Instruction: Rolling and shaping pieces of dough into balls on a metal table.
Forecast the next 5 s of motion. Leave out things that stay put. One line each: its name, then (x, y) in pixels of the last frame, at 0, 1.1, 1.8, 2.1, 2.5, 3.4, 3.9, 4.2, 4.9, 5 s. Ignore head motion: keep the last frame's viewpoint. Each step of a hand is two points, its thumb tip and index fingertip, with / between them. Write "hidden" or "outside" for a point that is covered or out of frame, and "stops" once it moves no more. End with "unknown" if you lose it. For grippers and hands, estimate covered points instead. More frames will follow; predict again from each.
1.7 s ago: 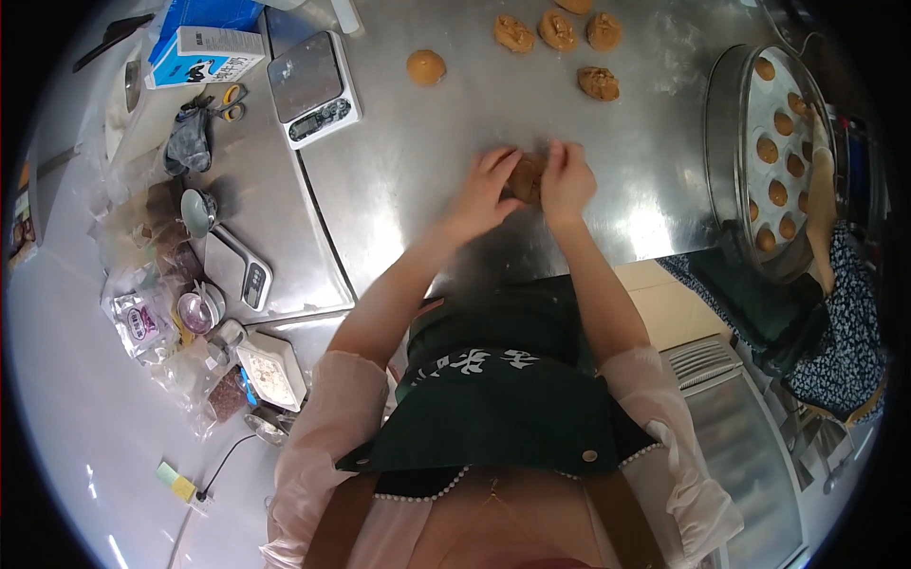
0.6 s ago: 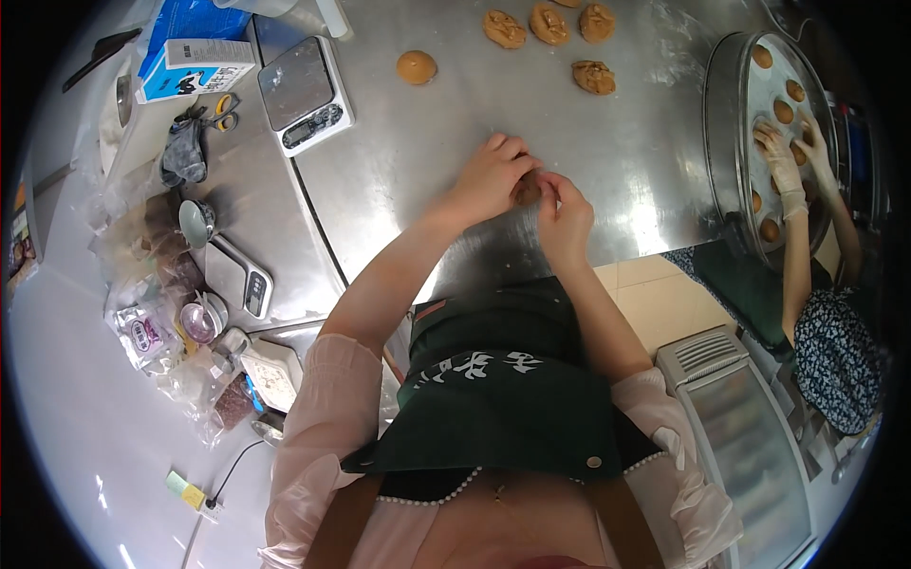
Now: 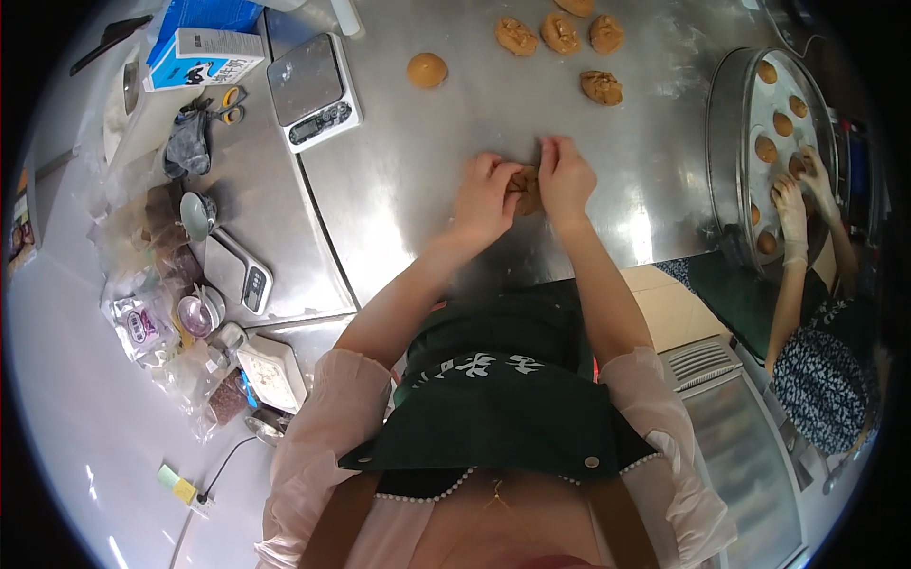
brown dough ball: (524, 189) (523, 184) (525, 185) (522, 187) (530, 198) (529, 191) (533, 200) (530, 206) (536, 235) (537, 228)
left hand: (514, 197)/(516, 166) (512, 210)/(508, 174) (520, 221)/(515, 172) (505, 205)/(512, 167) (518, 222)/(528, 182) (518, 224)/(515, 170) (520, 229)/(522, 177) (518, 234)/(521, 186) (525, 264)/(529, 215) (527, 257)/(529, 207)
right hand: (543, 139)/(547, 143) (542, 143)/(547, 145) (547, 142)/(548, 146) (545, 150)/(549, 154) (548, 164)/(552, 163) (549, 149)/(554, 148) (557, 158)/(558, 159) (555, 169)/(558, 168) (559, 195)/(562, 190) (563, 187)/(567, 181)

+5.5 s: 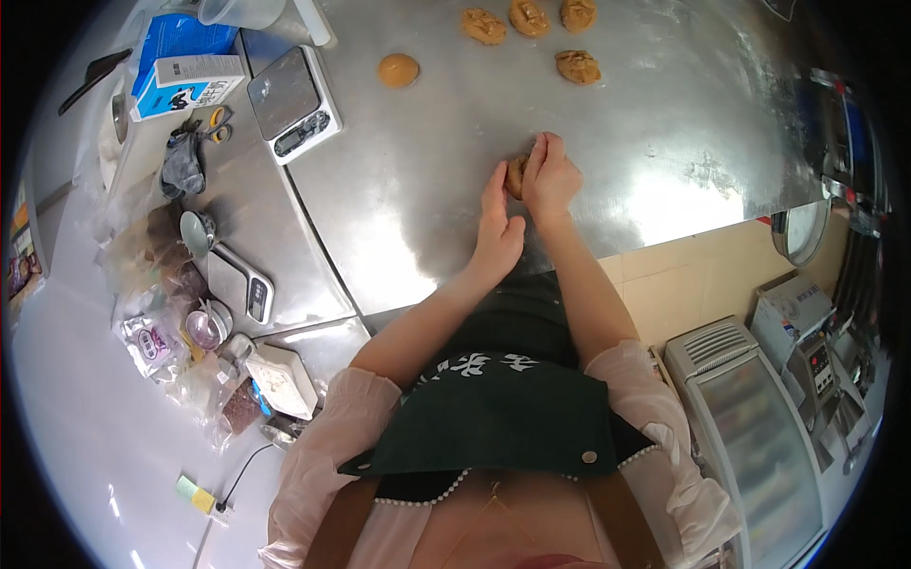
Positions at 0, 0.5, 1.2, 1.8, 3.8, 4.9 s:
brown dough ball: (517, 176) (516, 183) (514, 193) (521, 211) (519, 205) (535, 229)
left hand: (512, 215)/(501, 162) (509, 224)/(499, 173) (499, 217)/(501, 171) (512, 243)/(513, 194) (507, 227)/(508, 178) (523, 257)/(531, 208)
right hand: (536, 138)/(540, 135) (535, 141)/(538, 143) (539, 152)/(542, 151) (540, 170)/(543, 169) (542, 166)/(547, 160) (555, 185)/(557, 179)

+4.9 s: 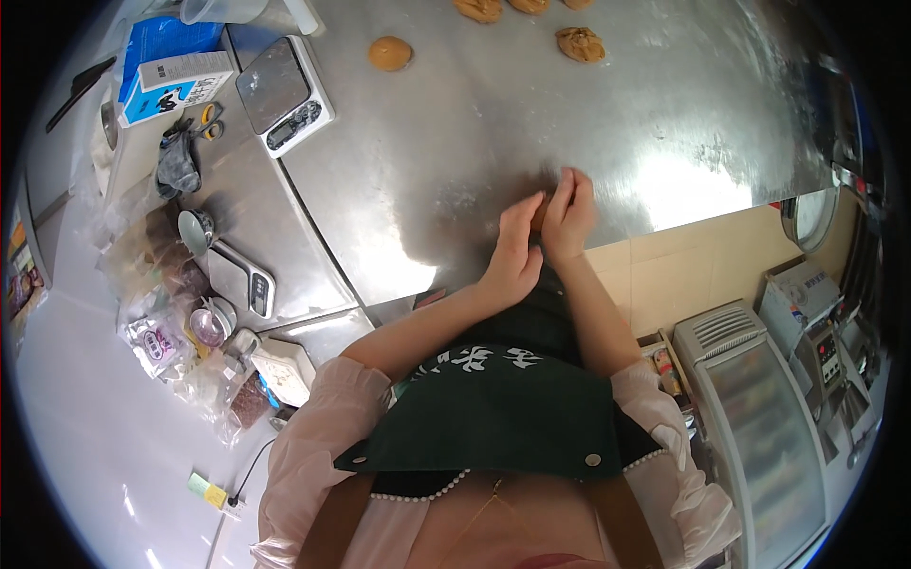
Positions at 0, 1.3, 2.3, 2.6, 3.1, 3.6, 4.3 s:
brown dough ball: (541, 215) (527, 187) (536, 205) (549, 217) (518, 173) (524, 183) (522, 192)
left hand: (529, 244)/(536, 193) (522, 222)/(519, 171) (526, 234)/(523, 183) (538, 248)/(540, 196) (516, 212)/(508, 159) (524, 222)/(515, 168) (510, 217)/(502, 163)
right hand: (561, 169)/(563, 163) (548, 143)/(551, 141) (561, 169)/(565, 163) (574, 179)/(581, 171) (540, 119)/(543, 117) (549, 134)/(550, 131) (546, 148)/(550, 144)

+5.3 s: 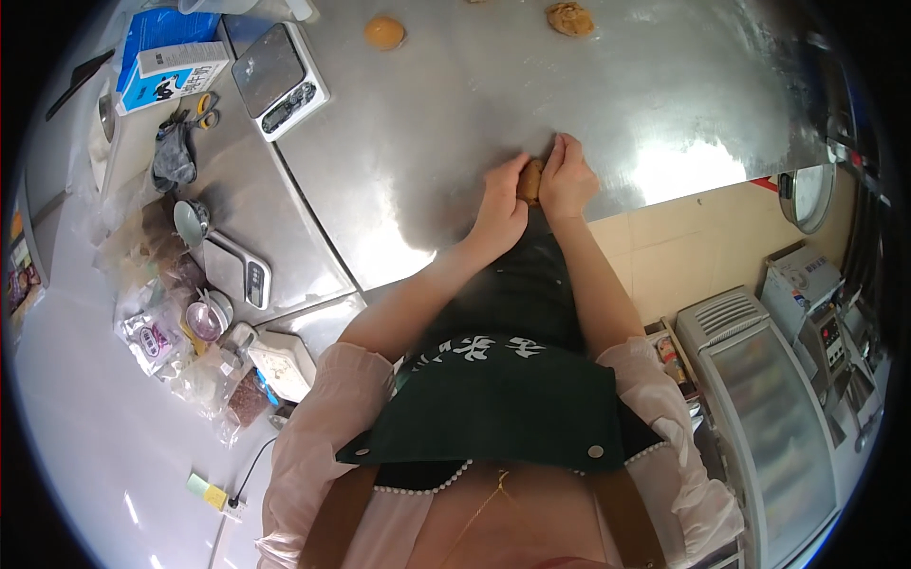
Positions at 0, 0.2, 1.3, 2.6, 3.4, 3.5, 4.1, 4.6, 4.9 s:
brown dough ball: (530, 181) (536, 191) (508, 155) (523, 184) (529, 203) (535, 206) (521, 151) (522, 162) (528, 175)
left hand: (516, 205)/(521, 157) (525, 216)/(532, 168) (507, 190)/(492, 140) (521, 217)/(511, 164) (520, 229)/(520, 178) (524, 232)/(525, 179) (511, 177)/(504, 124) (516, 187)/(510, 136) (524, 206)/(519, 155)
right hand: (560, 142)/(562, 139) (557, 148)/(559, 144) (523, 107)/(525, 105) (539, 133)/(541, 129) (552, 163)/(554, 156) (557, 162)/(560, 155) (545, 106)/(548, 105) (545, 117)/(547, 114) (547, 125)/(549, 123)

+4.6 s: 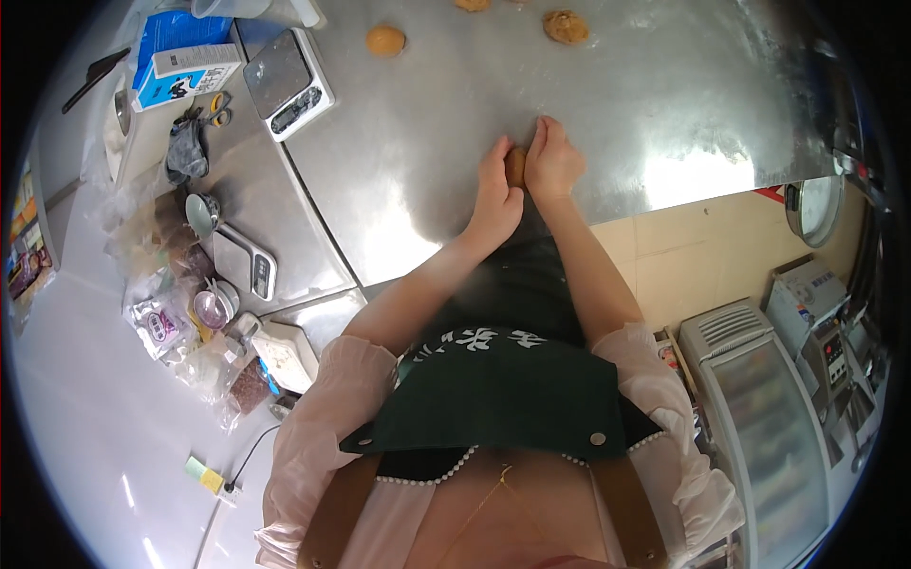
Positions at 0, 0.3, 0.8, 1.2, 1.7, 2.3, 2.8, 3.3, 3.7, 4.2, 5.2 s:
brown dough ball: (517, 166) (522, 178) (527, 192) (531, 188) (538, 156) (515, 168) (529, 173) (525, 179) (525, 177) (505, 175) (472, 154)
left hand: (510, 190)/(504, 140) (517, 209)/(512, 159) (527, 230)/(515, 177) (529, 206)/(524, 158) (528, 185)/(522, 140) (476, 166)/(512, 133) (471, 179)/(515, 132) (459, 173)/(512, 133) (466, 175)/(529, 150) (453, 169)/(517, 138) (486, 169)/(464, 133)
right hand: (540, 122)/(543, 119) (543, 130)/(545, 128) (547, 145)/(551, 141) (571, 175)/(574, 168) (525, 164)/(521, 120) (483, 167)/(470, 122) (488, 175)/(470, 117) (476, 201)/(468, 120) (482, 186)/(460, 141) (482, 172)/(454, 106) (553, 163)/(553, 152)

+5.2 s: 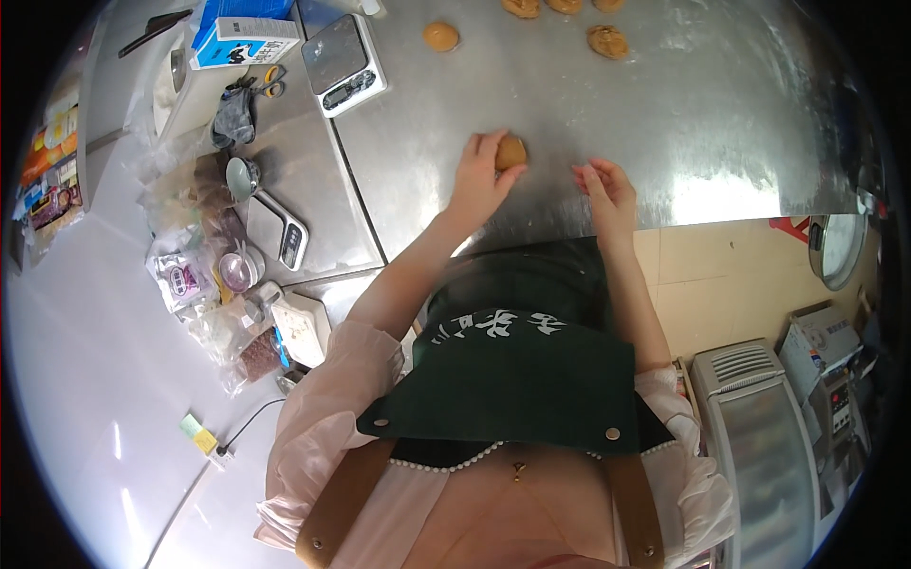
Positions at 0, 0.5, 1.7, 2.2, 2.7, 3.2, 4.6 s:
brown dough ball: (510, 152) (533, 124) (533, 123) (521, 112) (525, 109) (527, 110) (527, 119)
left hand: (521, 168)/(505, 131) (523, 140)/(508, 91) (508, 129)/(522, 99) (499, 110)/(518, 84) (505, 125)/(508, 94) (515, 128)/(515, 93) (502, 132)/(508, 97)
right hand: (585, 168)/(586, 159) (545, 145)/(555, 119) (533, 152)/(556, 105) (532, 133)/(555, 92) (535, 122)/(555, 78) (528, 128)/(548, 82) (545, 149)/(559, 96)

